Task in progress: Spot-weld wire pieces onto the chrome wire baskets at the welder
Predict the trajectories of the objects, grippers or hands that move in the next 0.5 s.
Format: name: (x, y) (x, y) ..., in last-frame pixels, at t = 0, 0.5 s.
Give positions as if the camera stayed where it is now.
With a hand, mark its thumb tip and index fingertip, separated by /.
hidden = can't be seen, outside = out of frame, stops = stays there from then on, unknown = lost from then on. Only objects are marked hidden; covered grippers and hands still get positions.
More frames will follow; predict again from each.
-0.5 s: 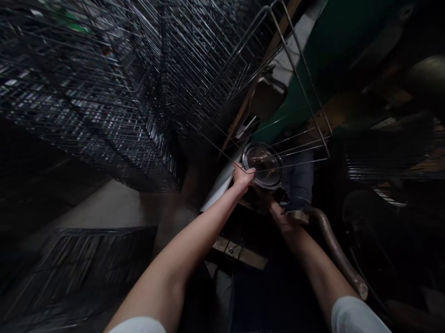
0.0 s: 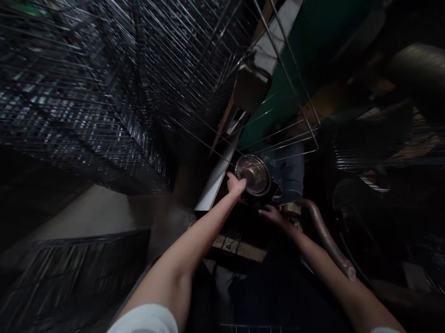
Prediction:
left hand: (244, 181)/(231, 175) (246, 192)/(231, 183)

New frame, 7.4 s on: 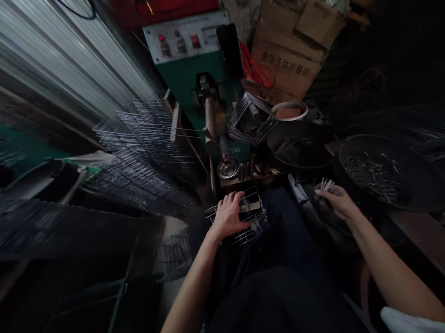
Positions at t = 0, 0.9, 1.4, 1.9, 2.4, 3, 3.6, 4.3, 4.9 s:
chrome wire basket: (240, 217) (223, 185) (218, 180) (215, 180) (217, 181) (214, 176) (213, 172) (210, 169) (211, 180)
bunch of short straight wires: (325, 188) (243, 190) (237, 184) (233, 180) (234, 178) (230, 173) (232, 166) (255, 173) (240, 181)
left hand: (250, 222)/(246, 193) (224, 199)/(223, 183) (217, 194)/(217, 176) (214, 190)/(214, 170) (215, 187)/(214, 168) (211, 177)/(213, 159) (212, 170)/(213, 154) (199, 185)/(184, 159) (199, 194)/(188, 174)
right hand: (316, 191)/(316, 192) (239, 192)/(230, 183) (234, 186)/(225, 179) (228, 181)/(220, 174) (227, 178)/(221, 173) (222, 170)/(217, 165) (225, 163)/(224, 165) (249, 174)/(250, 177) (232, 186)/(231, 190)

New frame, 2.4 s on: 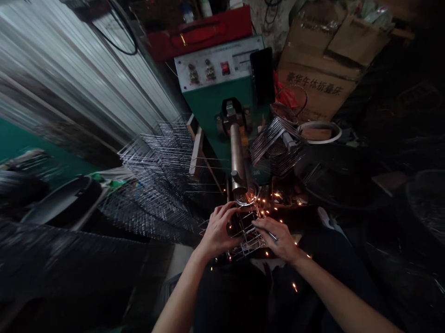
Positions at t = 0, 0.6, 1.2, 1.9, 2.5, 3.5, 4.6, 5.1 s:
chrome wire basket: (245, 232) (240, 223) (239, 215) (234, 207) (235, 224) (275, 218) (266, 207) (262, 205)
bunch of short straight wires: (269, 233) (262, 223) (263, 210) (292, 220) (286, 253) (269, 232) (263, 214) (261, 206)
left hand: (241, 237)/(241, 211) (235, 221)/(239, 197) (237, 210)/(238, 189) (220, 229)/(204, 194) (220, 245)/(208, 213) (264, 237)/(253, 215) (256, 217)/(245, 200) unknown
right hand: (259, 231)/(251, 224) (252, 217)/(245, 211) (254, 206)/(253, 207) (285, 223)/(284, 222) (275, 265)/(269, 259) (268, 237)/(254, 234) (256, 212)/(257, 215) (256, 203)/(256, 205)

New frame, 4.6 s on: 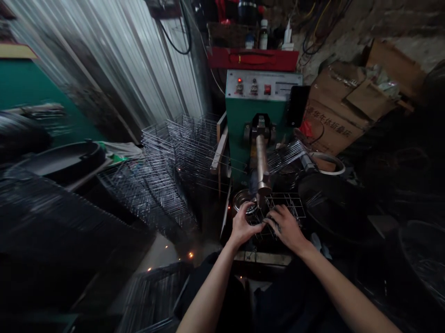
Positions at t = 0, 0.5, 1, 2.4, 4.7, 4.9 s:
chrome wire basket: (276, 215) (272, 212) (271, 210) (268, 248) (273, 221) (272, 215)
bunch of short straight wires: (273, 220) (271, 213) (271, 211) (270, 255) (271, 216) (272, 210)
right hand: (266, 217)/(266, 220) (267, 209)/(267, 211) (266, 207)/(264, 209) (270, 261)/(263, 263) (267, 212)/(268, 214) (267, 206)/(267, 210)

